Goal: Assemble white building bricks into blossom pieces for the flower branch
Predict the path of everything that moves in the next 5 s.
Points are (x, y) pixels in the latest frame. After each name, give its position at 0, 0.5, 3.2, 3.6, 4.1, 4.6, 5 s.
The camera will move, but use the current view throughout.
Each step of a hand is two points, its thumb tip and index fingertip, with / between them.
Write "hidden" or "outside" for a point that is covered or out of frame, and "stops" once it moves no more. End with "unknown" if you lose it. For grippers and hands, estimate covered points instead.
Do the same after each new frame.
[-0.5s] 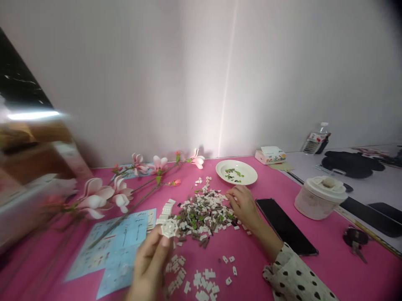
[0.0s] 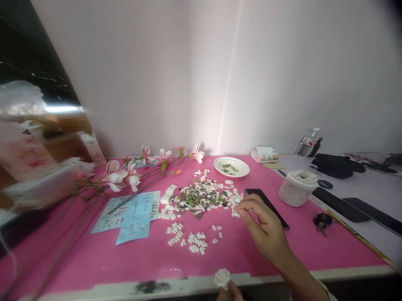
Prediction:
white octagonal brick assembly: (199, 254) outside outside outside outside outside outside
right hand: (241, 208)/(237, 213) outside unknown

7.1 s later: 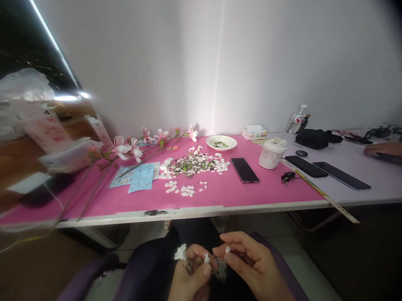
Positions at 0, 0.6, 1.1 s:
small white clip brick: (207, 259) (209, 263) (212, 266)
small white petal brick: (227, 250) (219, 267) (219, 268)
left hand: (207, 264)/(207, 261) (211, 271)/(210, 263) (214, 276)/(211, 267)
right hand: (223, 250)/(219, 246) (221, 268)/(219, 273) (223, 264)/(220, 271)

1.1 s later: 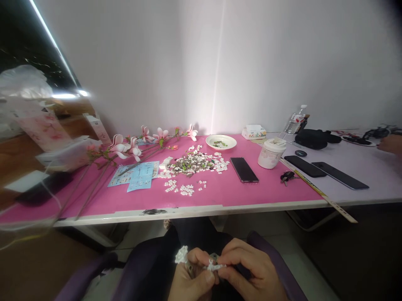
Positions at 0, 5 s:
white octagonal brick assembly: (182, 255) (193, 278)
small white clip brick: (211, 265) (219, 257)
left hand: (213, 274)/(210, 266) (215, 270)/(208, 251)
right hand: (222, 263)/(219, 270) (221, 250)/(223, 263)

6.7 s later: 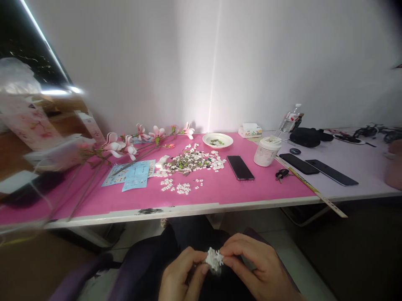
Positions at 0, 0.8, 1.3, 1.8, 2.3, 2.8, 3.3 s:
left hand: (205, 263)/(211, 269) (205, 265)/(211, 267) (206, 266)/(214, 266) (206, 265)/(215, 267) (206, 267)/(215, 272) (211, 270)/(217, 279) (216, 271)/(220, 282)

